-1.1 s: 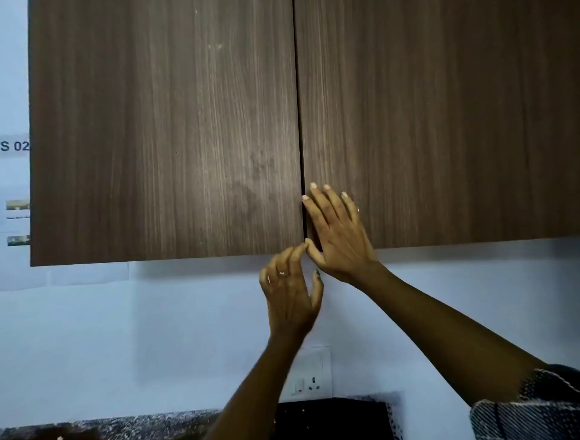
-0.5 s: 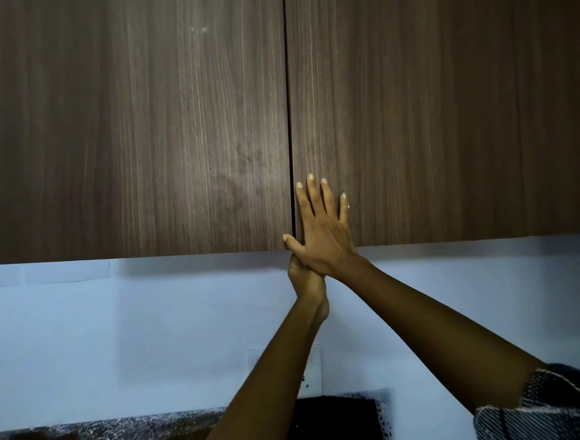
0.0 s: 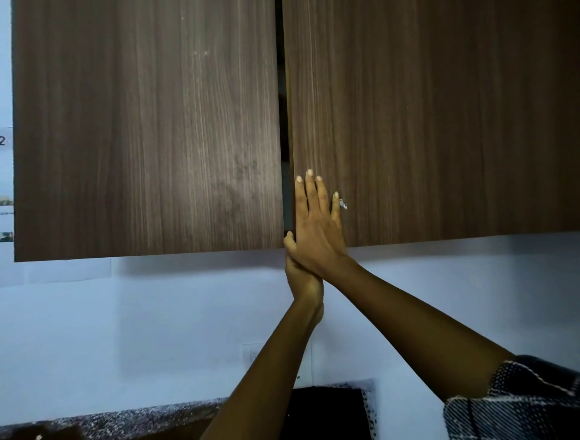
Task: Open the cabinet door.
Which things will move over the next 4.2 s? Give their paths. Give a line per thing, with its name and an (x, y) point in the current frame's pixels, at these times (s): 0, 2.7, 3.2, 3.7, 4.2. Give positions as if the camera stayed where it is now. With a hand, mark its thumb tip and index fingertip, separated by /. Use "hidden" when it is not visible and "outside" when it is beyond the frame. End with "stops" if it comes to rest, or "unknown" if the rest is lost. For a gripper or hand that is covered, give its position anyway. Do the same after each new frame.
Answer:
right-hinged wooden cabinet door: (437, 116) hidden (488, 119) stops
left-hinged wooden cabinet door: (147, 125) (147, 125) (147, 125) (147, 125) (135, 130)

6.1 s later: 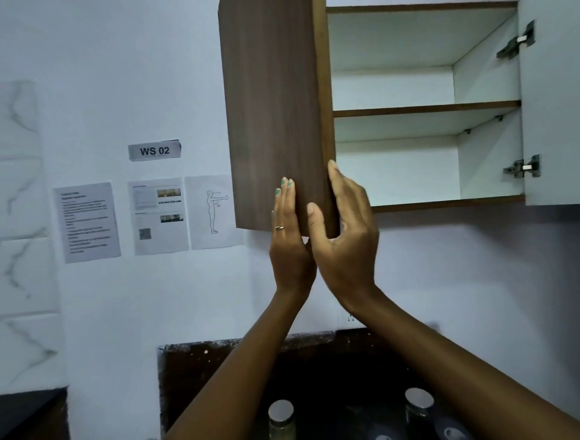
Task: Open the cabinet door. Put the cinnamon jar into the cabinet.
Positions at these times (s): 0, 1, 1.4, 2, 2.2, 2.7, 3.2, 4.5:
left-hinged wooden cabinet door: (276, 113) (181, 105) (203, 155) (231, 218) stops
cinnamon jar with steel lid: hidden hidden hidden outside outside outside outside (436, 413)
right hand: (317, 200)/(336, 163) (132, 271)/(155, 204) unknown

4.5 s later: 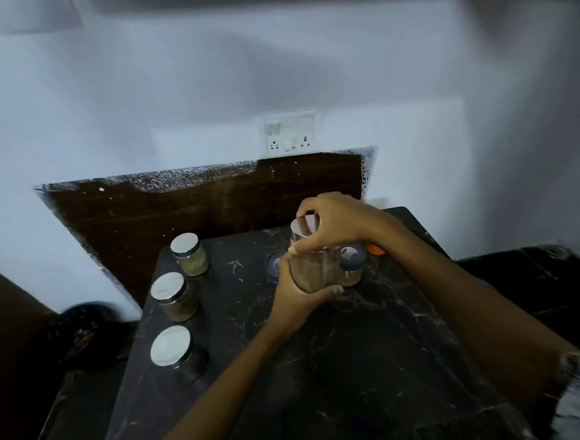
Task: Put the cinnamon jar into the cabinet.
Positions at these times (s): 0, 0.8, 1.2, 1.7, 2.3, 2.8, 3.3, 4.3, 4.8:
cinnamon jar with steel lid: (314, 257) (326, 246) (325, 247) (318, 240) (249, 114) outside outside outside outside
left hand: (341, 291)/(306, 245) (333, 276)/(323, 247) (334, 278)/(323, 247) (331, 274)/(310, 237) (280, 165)/(248, 123) outside outside outside outside
right hand: (290, 249)/(299, 229) (295, 232)/(302, 216) (308, 233)/(289, 208) (293, 220)/(308, 214) (266, 94)/(269, 54) outside outside outside outside

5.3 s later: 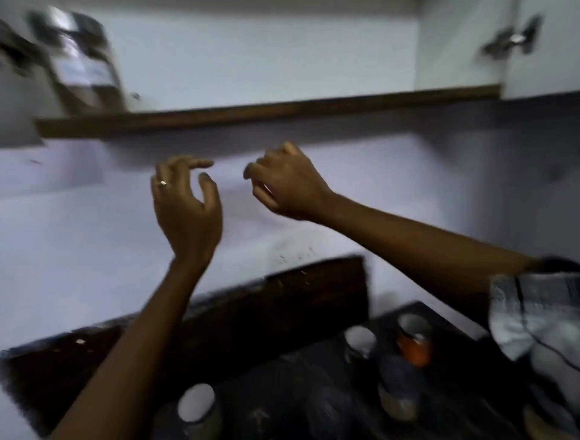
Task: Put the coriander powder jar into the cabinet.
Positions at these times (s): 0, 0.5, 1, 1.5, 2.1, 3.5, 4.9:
coriander powder jar with grey lid: (564, 432) (564, 432) (564, 432) (560, 432) (529, 393) (293, 303) (305, 271)
left hand: (199, 179)/(205, 165) (414, 263)/(428, 258) (567, 387)/outside outside/(548, 410) outside/(497, 388) (314, 324)/(282, 290) (325, 311)/(306, 266)
right hand: (261, 183)/(259, 179) (474, 240)/(465, 236) (567, 349)/(558, 347) outside/(533, 390) (563, 406)/(504, 358) (267, 302)/(251, 272) (289, 249)/(278, 229)

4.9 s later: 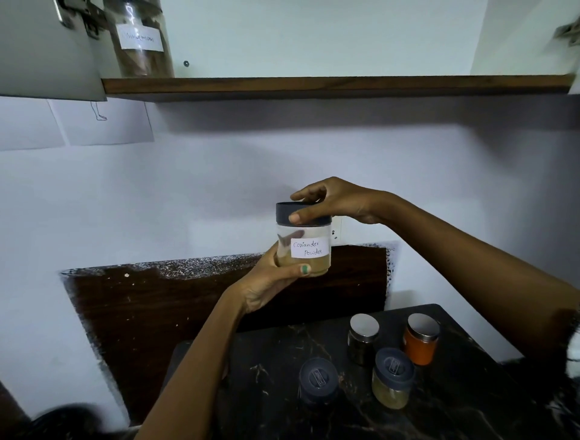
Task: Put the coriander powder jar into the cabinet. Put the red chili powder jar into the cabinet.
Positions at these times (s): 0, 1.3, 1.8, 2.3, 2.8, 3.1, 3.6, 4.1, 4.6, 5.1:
coriander powder jar with grey lid: (304, 239) (251, 99) (203, 22) (196, 32) (194, 35) (193, 35) (194, 41) stops
red chili powder jar with steel lid: (421, 339) (421, 339) (421, 339) (421, 339) (421, 339) (421, 339) (421, 339) (421, 339) (420, 335) (409, 343)
left hand: (314, 277)/(310, 238) (267, 130)/(247, 99) (209, 40)/(199, 31) (192, 50)/(174, 40) (188, 60)/(167, 44) (194, 67)/(168, 46) (253, 138)/(255, 133) (380, 278)/(383, 267) (443, 346)/(415, 323) (439, 356)/(407, 332)
right hand: (293, 217)/(289, 199) (271, 122)/(264, 112) (215, 36)/(228, 20) (210, 51)/(216, 60) (203, 67)/(222, 58) (205, 70)/(226, 65) (283, 146)/(279, 140) (398, 259)/(393, 257) (435, 321)/(426, 303) (428, 346)/(404, 316)

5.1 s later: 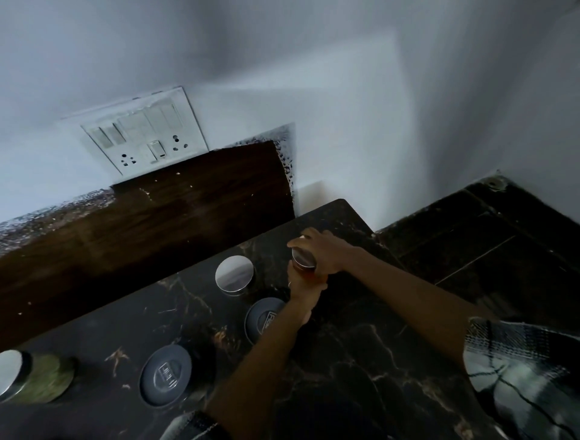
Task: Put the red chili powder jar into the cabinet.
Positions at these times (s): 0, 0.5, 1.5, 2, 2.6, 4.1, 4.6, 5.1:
red chili powder jar with steel lid: (306, 261) (309, 252) outside hidden hidden hidden hidden hidden
left hand: (330, 283)/(298, 258) (334, 270)/(293, 245) outside outside outside unknown
right hand: (317, 276)/(290, 242) (305, 266)/(290, 229) outside unknown

